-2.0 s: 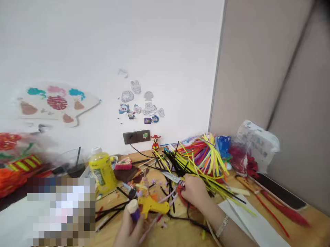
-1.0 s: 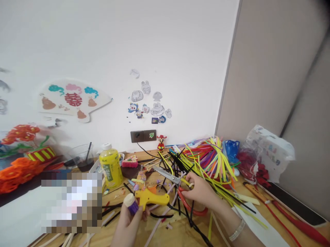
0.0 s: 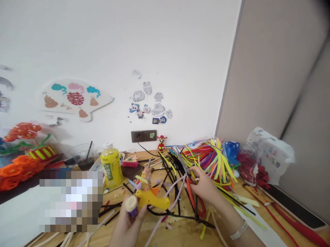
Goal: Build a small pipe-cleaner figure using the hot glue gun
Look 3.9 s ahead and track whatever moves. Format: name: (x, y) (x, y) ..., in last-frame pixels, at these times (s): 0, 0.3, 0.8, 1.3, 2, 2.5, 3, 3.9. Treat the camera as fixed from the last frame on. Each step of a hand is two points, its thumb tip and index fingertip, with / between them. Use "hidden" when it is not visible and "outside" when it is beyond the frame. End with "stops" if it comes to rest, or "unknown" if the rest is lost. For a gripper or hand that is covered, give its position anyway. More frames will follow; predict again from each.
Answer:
purple and cream pipe-cleaner figure: (132, 207) (137, 210) (138, 209) (140, 209) (139, 209) (141, 211) (148, 232) (159, 241)
yellow hot glue gun: (150, 198) (155, 203) (158, 206) (160, 209) (160, 211) (157, 207) (162, 200) (167, 205)
red-handled scissors: (189, 178) (187, 194) (190, 193) (190, 193) (190, 192) (187, 187) stops
left hand: (149, 205)/(140, 198) (153, 208)/(148, 199) (151, 210)/(147, 198) (151, 211)/(146, 201) (154, 211)/(149, 201) (152, 211)/(149, 200) (155, 221)/(158, 222) (153, 229)/(157, 229)
right hand: (187, 184)/(188, 172) (185, 205)/(178, 184) (186, 204)/(178, 187) (186, 203)/(179, 187) (188, 202)/(181, 185) (185, 192)/(180, 180) (192, 180)/(189, 178) (190, 189)/(190, 194)

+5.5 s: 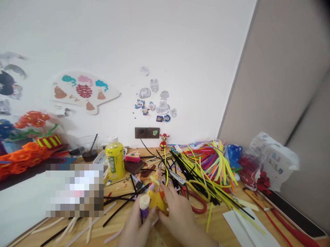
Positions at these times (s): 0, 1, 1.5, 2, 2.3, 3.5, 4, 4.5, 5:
purple and cream pipe-cleaner figure: (144, 207) (143, 197) (144, 198) (144, 198) (144, 198) (142, 196) (143, 195) (147, 197) (146, 200)
yellow hot glue gun: (156, 198) (171, 197) (170, 201) (169, 200) (168, 199) (168, 198) (164, 206) stops
long cream pipe cleaner: (221, 226) (221, 226) (221, 226) (221, 226) (221, 226) (221, 226) (221, 226) (216, 223) (210, 219)
left hand: (157, 204)/(152, 195) (152, 199)/(148, 198) unknown
right hand: (163, 211)/(160, 187) (174, 206)/(172, 206) (173, 212)/(171, 202) (173, 209)/(171, 213) (173, 207)/(174, 217) (171, 204)/(175, 205) (170, 222)/(170, 198) (182, 200)/(180, 204) (168, 204)/(167, 211)

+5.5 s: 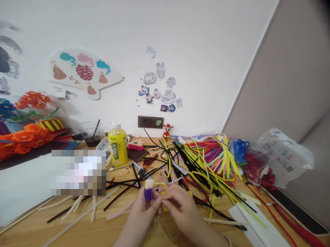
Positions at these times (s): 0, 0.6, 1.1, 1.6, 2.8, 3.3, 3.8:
long cream pipe cleaner: (214, 221) (211, 217) (210, 217) (209, 219) (204, 214) (203, 213) (206, 212)
left hand: (166, 195)/(157, 197) (158, 200)/(155, 197) (160, 196)/(154, 192) (163, 195)/(156, 195) (161, 194)/(153, 196) (160, 192)/(151, 194) (159, 190)/(151, 194)
right hand: (164, 201)/(161, 205) (166, 204)/(165, 212) (168, 200)/(165, 206) (163, 202)/(160, 207) unknown

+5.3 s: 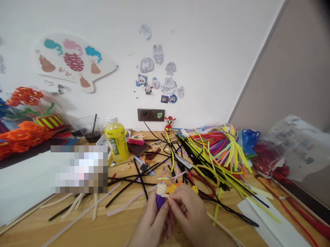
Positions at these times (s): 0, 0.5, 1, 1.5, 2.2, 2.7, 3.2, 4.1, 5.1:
long cream pipe cleaner: (219, 224) (220, 224) (219, 224) (220, 224) (221, 230) (221, 229) hidden hidden hidden
left hand: (170, 200)/(167, 191) (170, 200)/(168, 191) (170, 201)/(168, 194) (170, 204)/(170, 200) (167, 203)/(170, 198) (167, 204)/(170, 200) (169, 200)/(171, 191) stops
right hand: (173, 198)/(169, 204) (172, 198)/(171, 205) (172, 197)/(173, 208) (172, 198)/(175, 211) (173, 199)/(175, 209) (173, 201)/(176, 210) (170, 200)/(165, 186) (169, 201)/(163, 188) (166, 201)/(163, 188)

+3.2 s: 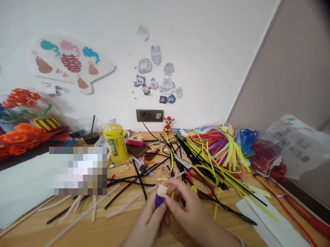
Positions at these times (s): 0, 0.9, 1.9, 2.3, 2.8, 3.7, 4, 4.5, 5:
left hand: (168, 200)/(170, 191) (165, 199)/(170, 190) (164, 201)/(170, 192) (166, 200)/(171, 195) (166, 201)/(170, 201) (164, 199)/(169, 201) (164, 199)/(172, 198) (160, 197)/(166, 199) unknown

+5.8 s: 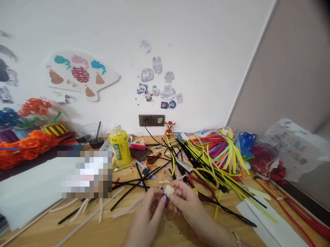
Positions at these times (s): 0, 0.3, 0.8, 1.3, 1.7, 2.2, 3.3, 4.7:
purple and cream pipe-cleaner figure: (168, 196) (167, 196) (167, 194) (168, 193) (166, 193) (166, 196) (167, 199) (166, 206)
left hand: (169, 196)/(168, 200) (163, 191)/(163, 201) (169, 194)/(165, 199) (167, 194)/(167, 193) (170, 198)/(166, 198) (168, 199)/(168, 204) (170, 195)/(170, 192) (170, 203)/(165, 203)
right hand: (169, 194)/(169, 191) (169, 193)/(170, 191) (169, 192)/(170, 190) (170, 191)/(169, 189) (168, 196)/(170, 189) (171, 200)/(166, 189) (169, 200)/(164, 193) (165, 201)/(163, 200)

